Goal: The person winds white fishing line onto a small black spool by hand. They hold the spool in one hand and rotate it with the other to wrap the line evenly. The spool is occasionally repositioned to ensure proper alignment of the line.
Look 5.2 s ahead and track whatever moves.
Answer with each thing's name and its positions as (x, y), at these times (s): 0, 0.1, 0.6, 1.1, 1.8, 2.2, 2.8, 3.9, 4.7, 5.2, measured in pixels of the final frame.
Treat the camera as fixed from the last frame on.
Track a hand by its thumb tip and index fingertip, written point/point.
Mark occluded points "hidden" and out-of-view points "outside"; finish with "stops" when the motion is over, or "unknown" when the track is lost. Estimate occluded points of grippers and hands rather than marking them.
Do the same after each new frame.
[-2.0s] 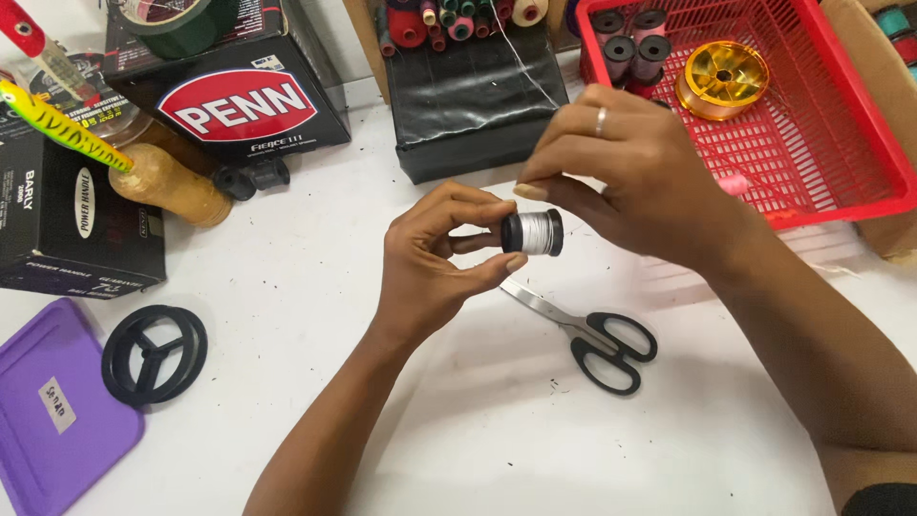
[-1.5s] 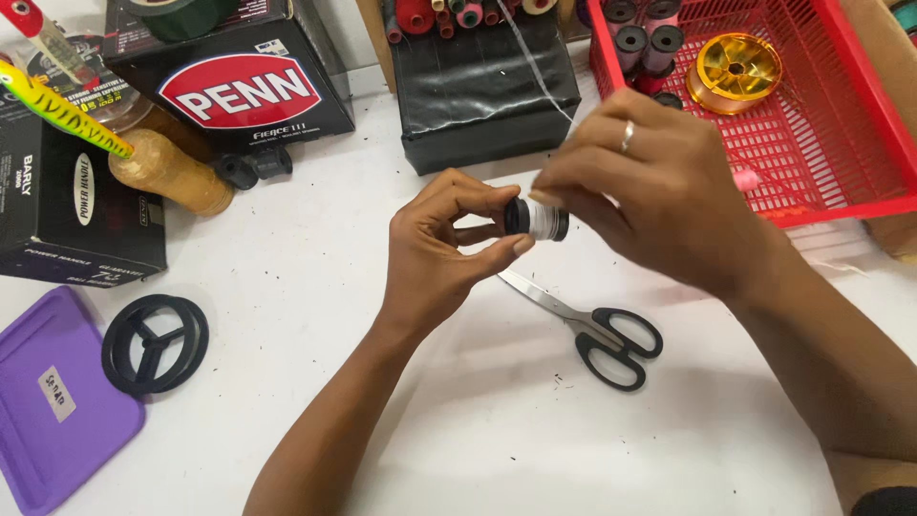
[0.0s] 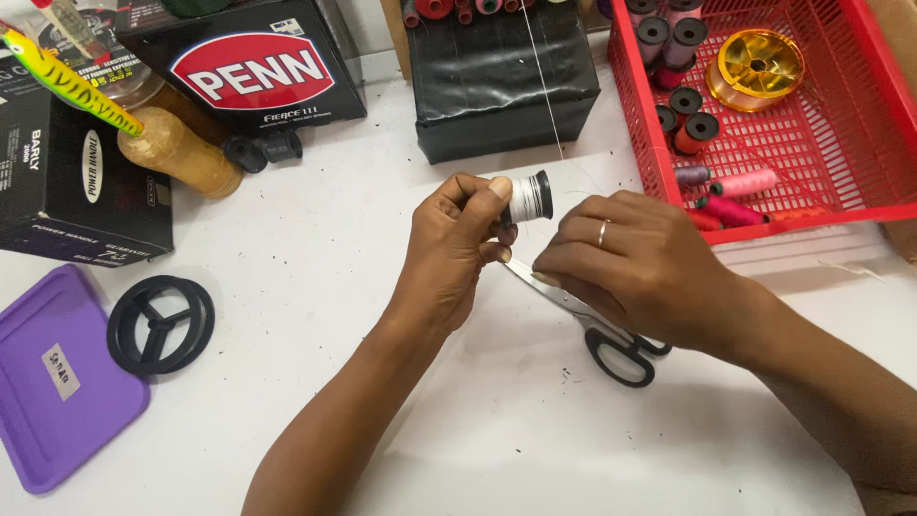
small black spool with white line: (527, 198) (533, 203) (556, 202) (550, 213) (546, 215) (543, 204) (540, 202) (534, 199) (525, 191) (527, 188)
white fishing line strand: (547, 97) (561, 83) (548, 90) (544, 82) (556, 70) (586, 64) (570, 62) (584, 67) (557, 85) (549, 76)
left hand: (504, 183)/(490, 206) (513, 190)/(501, 211) (567, 232)/(543, 178) (544, 241)/(531, 193) (544, 243)/(527, 195) (537, 221)/(521, 187) (527, 210)/(516, 187) (518, 195)/(513, 183) (506, 195)/(506, 170) (517, 205)/(504, 170)
right hand: (541, 266)/(543, 264) (546, 248)/(556, 246) (567, 137)/(568, 155) (542, 155)/(545, 174) (536, 162)/(548, 169) (541, 169)/(562, 169) (532, 158)/(546, 160) (538, 171)/(560, 169) (535, 230)/(552, 219) (547, 206)/(561, 194)

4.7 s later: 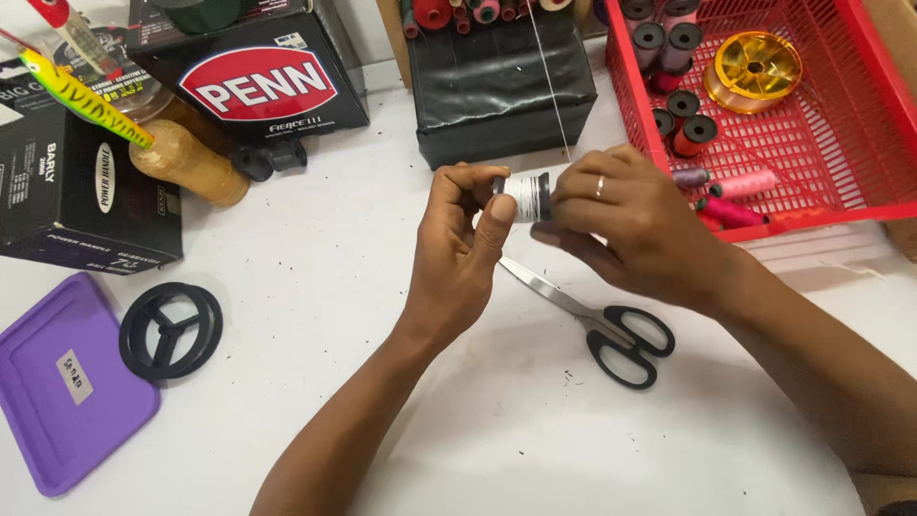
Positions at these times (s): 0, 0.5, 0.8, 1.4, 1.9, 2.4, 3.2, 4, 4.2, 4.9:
small black spool with white line: (523, 198) (525, 195) (534, 201) (547, 217) (545, 211) (542, 210) (526, 196) (546, 219) (530, 207) (533, 222)
white fishing line strand: (553, 95) (546, 86) (576, 63) (575, 54) (564, 57) (571, 58) (558, 98) (580, 66) (557, 98) (551, 104)
left hand: (505, 202)/(505, 177) (515, 211)/(502, 177) (525, 219)/(509, 180) (536, 238)/(521, 199) (535, 233)/(519, 196) (527, 229)/(516, 198) (506, 217)/(504, 207) (516, 235)/(525, 237) (501, 225)/(508, 227) (509, 231)/(510, 242)
right hand: (534, 236)/(550, 225) (546, 212)/(559, 200) (552, 146)/(569, 153) (540, 145)/(560, 148) (535, 146)/(555, 149) (548, 144)/(565, 151) (547, 241)/(560, 234) (545, 162)/(562, 163) (552, 208)/(561, 210) (559, 282)/(562, 278)

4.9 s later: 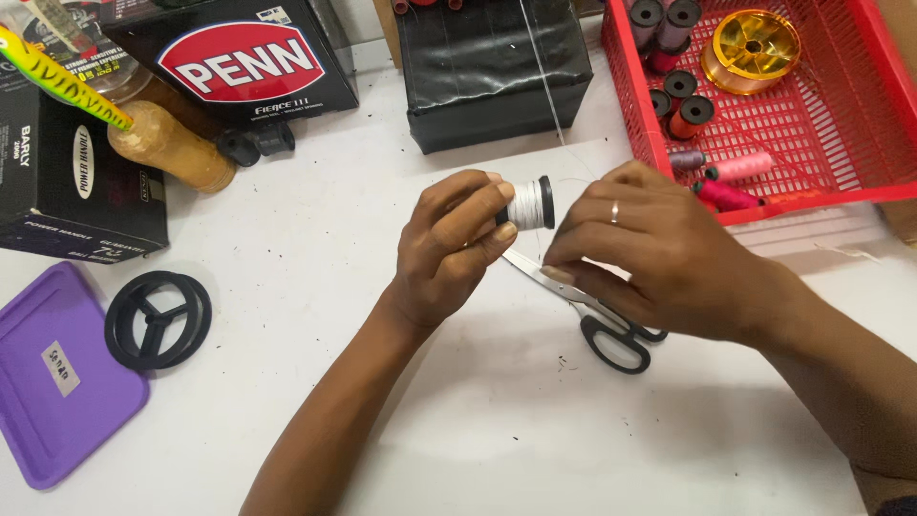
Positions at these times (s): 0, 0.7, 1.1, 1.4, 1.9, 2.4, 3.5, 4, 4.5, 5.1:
small black spool with white line: (526, 205) (535, 206) (536, 188) (520, 173) (533, 178) (537, 180) (546, 201) (545, 191) (537, 186) (524, 176)
white fishing line strand: (545, 80) (544, 76) (546, 73) (547, 69) (570, 26) (587, 31) (566, 69) (585, 76) (580, 71) (562, 69)
left hand: (501, 214)/(502, 225) (524, 227)/(528, 249) (533, 209)/(521, 159) (512, 193)/(499, 140) (526, 198)/(513, 145) (527, 200)/(519, 154) (523, 205)/(529, 181) (526, 201)/(530, 191) (516, 201)/(519, 198) (503, 194)/(502, 186)
right hand: (552, 265)/(555, 262) (542, 167)/(544, 183) (556, 162)/(564, 171) (535, 174)/(520, 158) (528, 109)/(544, 120) (536, 150)/(557, 148) (537, 172)/(559, 169) (552, 193)/(568, 192) (554, 198)/(571, 195) (544, 211)/(558, 210)

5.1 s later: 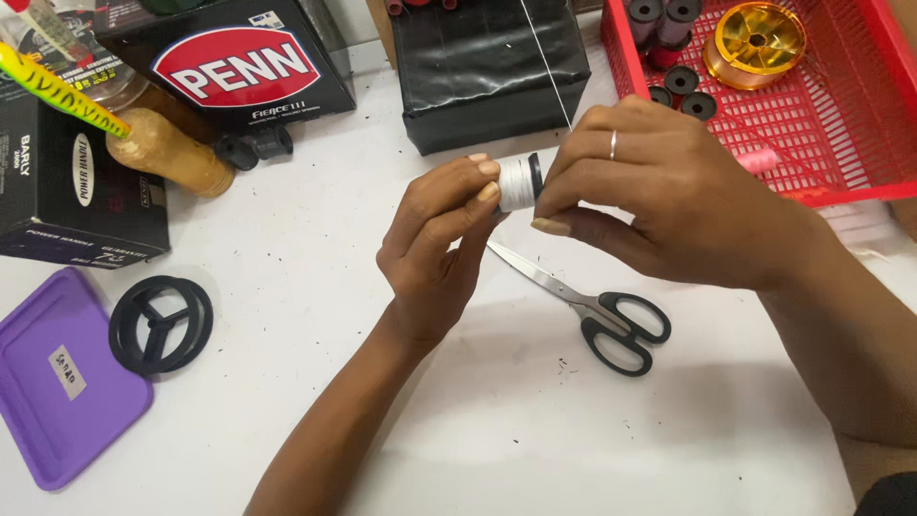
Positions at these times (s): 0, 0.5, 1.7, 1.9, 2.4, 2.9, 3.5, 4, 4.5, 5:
small black spool with white line: (514, 183) (533, 215) (540, 207) (535, 212) (531, 194) (524, 192) (536, 205) (527, 190) (533, 195) (540, 199)
white fishing line strand: (550, 75) (531, 83) (553, 59) (539, 76) (585, 99) (537, 88) (555, 71) (588, 60) (576, 65) (578, 55)
left hand: (494, 201)/(491, 194) (513, 232)/(513, 238) (533, 233)/(519, 182) (523, 230)/(516, 184) (526, 219)/(504, 177) (513, 217)/(496, 175) (526, 226)/(514, 184) (520, 209)/(505, 172) (524, 204)/(514, 172) (529, 214)/(523, 181)
right hand: (534, 219)/(549, 217) (537, 206)/(529, 199) (539, 153)/(560, 155) (538, 170)/(546, 177) (560, 245)/(570, 245) (531, 218)/(551, 208) (543, 175)/(539, 178) (544, 171)/(556, 174) (526, 169)/(544, 176) (534, 149)/(549, 153)

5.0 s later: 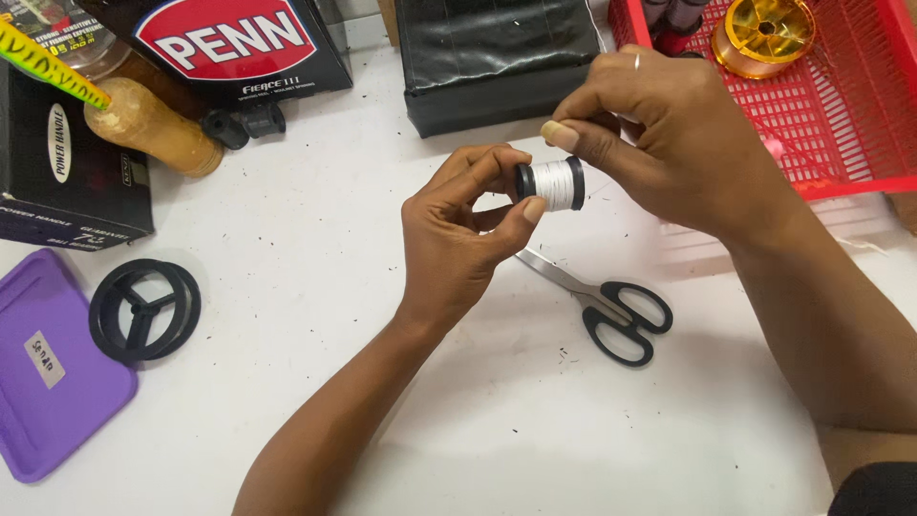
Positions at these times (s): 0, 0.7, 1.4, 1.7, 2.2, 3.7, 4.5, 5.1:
small black spool with white line: (550, 185) (539, 182) (533, 182) (529, 174) (543, 177) (557, 186) (558, 185) (570, 215)
white fishing line strand: (596, 32) (618, 27) (553, 35) (588, 55) (596, 63) (578, 45) (559, 51) (571, 25)
left hand: (538, 200)/(532, 166) (528, 202)/(517, 155) (520, 203)/(506, 154) (520, 198)/(504, 152) (528, 200)/(515, 160) (540, 207)/(526, 167) (551, 226)/(531, 174) (550, 239)/(544, 179)
right hand: (545, 132)/(559, 137) (540, 151)/(561, 159) (525, 148)/(538, 145) (541, 192)/(557, 193) (556, 222)/(570, 213) (571, 165)/(552, 164) (579, 137)/(578, 146) (548, 140)/(562, 151)

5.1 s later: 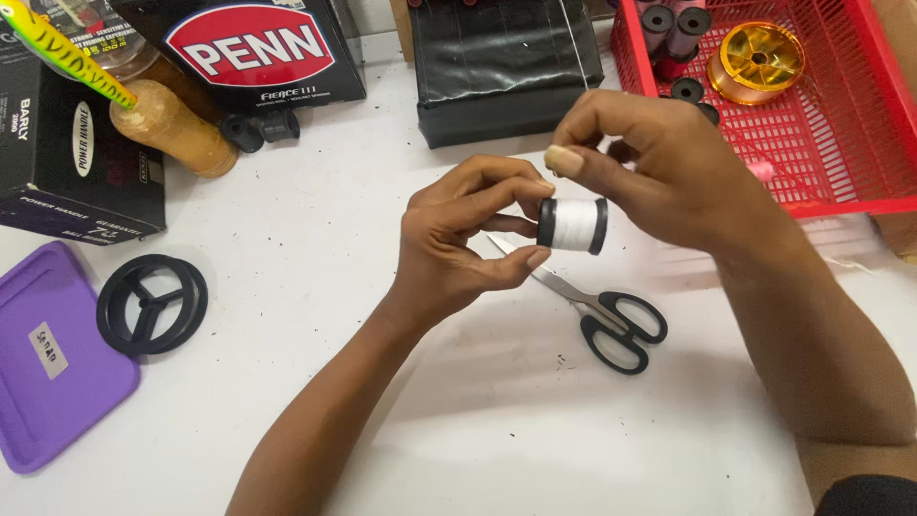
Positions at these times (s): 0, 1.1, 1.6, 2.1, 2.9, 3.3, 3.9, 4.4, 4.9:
small black spool with white line: (572, 225) (562, 200) (551, 176) (540, 166) (549, 188) (541, 173) (543, 171) (533, 180) (543, 197)
white fishing line strand: (576, 52) (598, 46) (593, 99) (555, 85) (581, 41) (600, 79) (563, 69) (545, 72) (554, 54)
left hand: (552, 247)/(548, 190) (549, 215)/(543, 174) (538, 201)/(529, 163) (522, 187)/(518, 153) (532, 188)/(542, 178) (524, 180)/(528, 166) (524, 186)/(519, 153) (515, 199)/(506, 150) (531, 223)/(527, 172)
right hand: (552, 155)/(565, 166) (555, 169)/(567, 178) (562, 262)/(570, 259) (548, 252)/(550, 242) (539, 139)/(557, 141) (553, 211)/(568, 211) (553, 236)/(557, 231) (537, 201)/(543, 199) (543, 183)/(541, 181)

